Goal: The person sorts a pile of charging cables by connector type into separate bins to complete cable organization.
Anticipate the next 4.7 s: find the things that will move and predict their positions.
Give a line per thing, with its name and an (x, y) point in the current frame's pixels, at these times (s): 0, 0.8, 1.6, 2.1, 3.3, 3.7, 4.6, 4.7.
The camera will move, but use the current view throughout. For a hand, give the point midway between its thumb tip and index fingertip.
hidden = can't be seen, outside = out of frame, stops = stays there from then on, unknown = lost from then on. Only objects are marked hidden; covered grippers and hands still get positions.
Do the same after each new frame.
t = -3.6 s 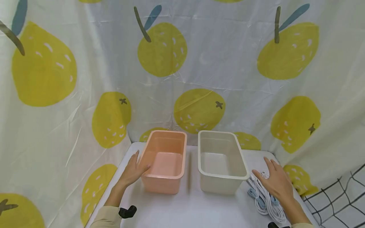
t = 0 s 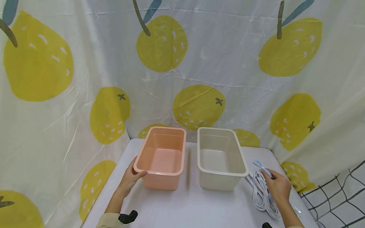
light blue coiled cable: (262, 168) (237, 159) (205, 155) (192, 151) (179, 138) (173, 141) (174, 156) (174, 156)
right hand: (269, 171) (243, 163) (210, 158) (196, 154) (184, 139) (180, 133) (189, 135) (190, 136)

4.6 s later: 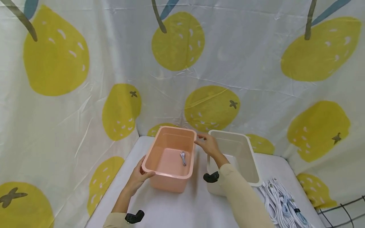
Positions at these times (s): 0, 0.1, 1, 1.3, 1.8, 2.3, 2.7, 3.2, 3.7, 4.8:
right hand: (200, 138) (201, 139) (218, 140) (225, 142) (235, 145) (246, 147) (256, 149) (268, 157) (278, 169) (295, 205)

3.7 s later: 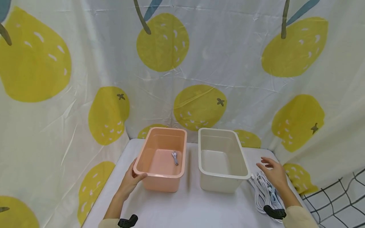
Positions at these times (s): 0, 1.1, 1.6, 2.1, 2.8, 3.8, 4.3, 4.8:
light blue coiled cable: (274, 198) (275, 191) (272, 190) (273, 191) (276, 181) (265, 162) (249, 151) (230, 144)
right hand: (264, 162) (282, 194) (279, 197) (280, 197) (281, 183) (269, 163) (253, 151) (233, 144)

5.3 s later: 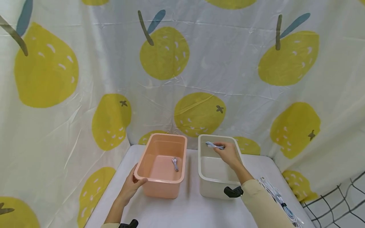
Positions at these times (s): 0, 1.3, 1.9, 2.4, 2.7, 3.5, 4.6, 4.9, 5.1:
light blue coiled cable: (215, 146) (179, 136) (161, 160) stops
right hand: (218, 147) (183, 136) (187, 139) (189, 138) (193, 139) (209, 139) (235, 144) (242, 146) (247, 147)

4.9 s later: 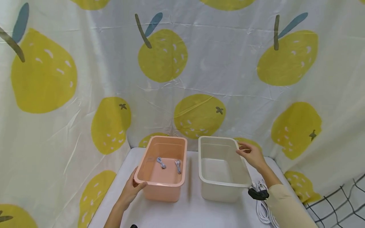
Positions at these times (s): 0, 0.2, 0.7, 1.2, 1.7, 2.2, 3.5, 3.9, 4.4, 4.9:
light blue cable with black strap: (285, 207) (285, 207) (285, 207) (285, 207) (285, 207) hidden (281, 197) (277, 187) (273, 177) (263, 167)
right hand: (242, 147) (247, 149) (258, 154) (267, 165) (278, 181) (289, 197) (285, 197) (279, 188) (275, 178) (264, 168)

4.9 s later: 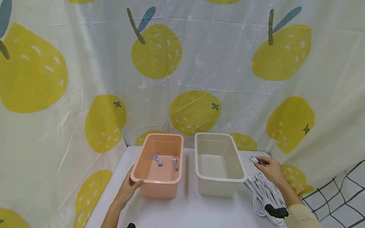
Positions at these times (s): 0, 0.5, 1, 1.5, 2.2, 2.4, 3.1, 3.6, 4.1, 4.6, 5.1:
light blue cable with black strap: (259, 162) (247, 155) (233, 150) (221, 147) (197, 145) (194, 145) (187, 144) (179, 143) (170, 150) (160, 158) (160, 158)
right hand: (259, 163) (249, 156) (235, 151) (223, 148) (199, 147) (195, 147) (188, 146) (180, 145) (172, 138) (178, 141) (180, 143)

